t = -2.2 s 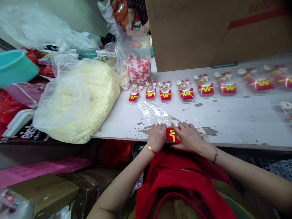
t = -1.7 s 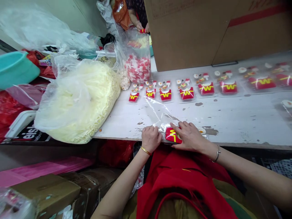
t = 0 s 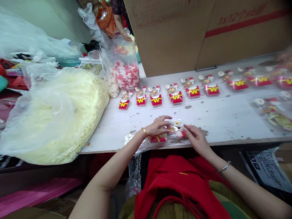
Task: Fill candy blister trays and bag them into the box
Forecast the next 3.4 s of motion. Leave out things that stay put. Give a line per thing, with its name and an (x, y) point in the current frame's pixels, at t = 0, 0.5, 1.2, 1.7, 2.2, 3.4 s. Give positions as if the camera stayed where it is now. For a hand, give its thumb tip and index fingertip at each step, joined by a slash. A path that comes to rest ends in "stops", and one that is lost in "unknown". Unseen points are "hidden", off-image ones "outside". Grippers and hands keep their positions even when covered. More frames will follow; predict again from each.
red fries candy blister tray: (168, 132) (161, 147) hidden outside stops
red fries candy blister tray: (275, 114) (275, 114) (275, 114) (275, 114) (274, 110) (195, 122)
clear plastic sleeve bag: (155, 137) (163, 149) outside outside outside outside
left hand: (169, 131)/(169, 131) (178, 115)/(174, 118) (221, 114)/(218, 105) (186, 130)/(184, 128) (183, 141)/(182, 138) (193, 128)/(193, 129)
right hand: (185, 130)/(182, 127) (177, 120)/(179, 123) outside unknown

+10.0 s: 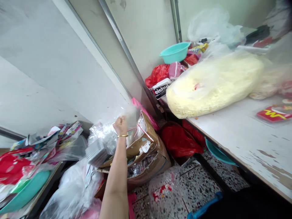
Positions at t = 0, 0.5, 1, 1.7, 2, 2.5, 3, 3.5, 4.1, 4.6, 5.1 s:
stack of clear plastic bags: (128, 117) (136, 118) (137, 124) (127, 112) (133, 105) (129, 95) (157, 103) (263, 141) (283, 148) (290, 145) outside
left hand: (126, 116)/(125, 123) (131, 118)/(130, 126) (140, 125)/(140, 131) (120, 111)/(120, 119) (131, 105)/(130, 112) (121, 91)/(121, 100) unknown

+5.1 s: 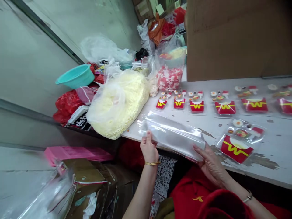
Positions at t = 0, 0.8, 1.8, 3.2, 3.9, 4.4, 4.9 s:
red fries candy blister tray: (240, 142) (236, 135) (238, 148) (218, 147) (226, 144) (227, 142) (215, 148)
stack of clear plastic bags: (172, 135) (172, 131) (173, 127) stops
clear plastic sleeve bag: hidden hidden hidden (184, 123) (196, 137) (205, 143) (209, 153)
left hand: (149, 132)/(150, 134) (156, 132)/(157, 126) (187, 130)/(186, 129) (189, 139)/(186, 142) (216, 144)/(216, 137) (221, 139)/(221, 139) (267, 131)/(256, 132)
right hand: (195, 144)/(194, 134) (197, 135)/(184, 135) (244, 162)/(223, 135) (213, 155)/(206, 133) (229, 158)/(220, 133) (268, 143)/(261, 139) (253, 134)/(253, 140)

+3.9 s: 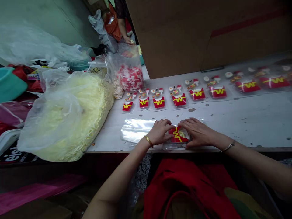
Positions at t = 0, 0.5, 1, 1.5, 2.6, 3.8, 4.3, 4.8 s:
red fries candy blister tray: (185, 133) (187, 130) (185, 138) (243, 103) outside (275, 103) stops
red fries candy blister tray: hidden outside outside outside outside (228, 117) (218, 121) (206, 125)
clear plastic sleeve bag: (162, 134) (172, 135) (185, 143) (254, 106) outside (274, 106) stops
left hand: (175, 138)/(175, 131) (178, 132)/(178, 132) (202, 119)/(197, 121) (213, 76)/(202, 82) outside (211, 143)/(214, 129) (204, 142)/(209, 124) (163, 129)/(162, 129)
right hand: (185, 146)/(177, 126) (206, 127)/(203, 124) (195, 123)/(196, 128) outside (278, 128)/(275, 127) (218, 136)/(217, 133) (208, 139)/(201, 120) (198, 141)/(193, 122)

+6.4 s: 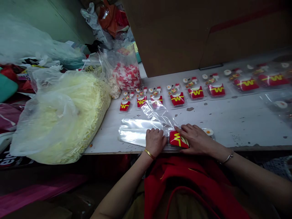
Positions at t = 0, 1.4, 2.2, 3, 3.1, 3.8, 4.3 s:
red fries candy blister tray: (189, 138) (208, 129) (220, 125) (218, 131) (218, 132) (216, 139) (209, 138)
clear plastic sleeve bag: (158, 117) (165, 117) (176, 123) (176, 121) (174, 126) (174, 120) (178, 128)
left hand: (164, 137)/(163, 137) (189, 130)/(190, 125) (194, 123)/(197, 121) (198, 119)/(199, 116) (193, 122)/(191, 121) (188, 124)/(184, 127) (191, 137)/(196, 125)
right hand: (182, 150)/(174, 128) (197, 137)/(196, 120) (234, 132)/(251, 126) (218, 151)/(218, 121) (217, 150)/(212, 122) (211, 151)/(205, 125) (203, 151)/(196, 126)

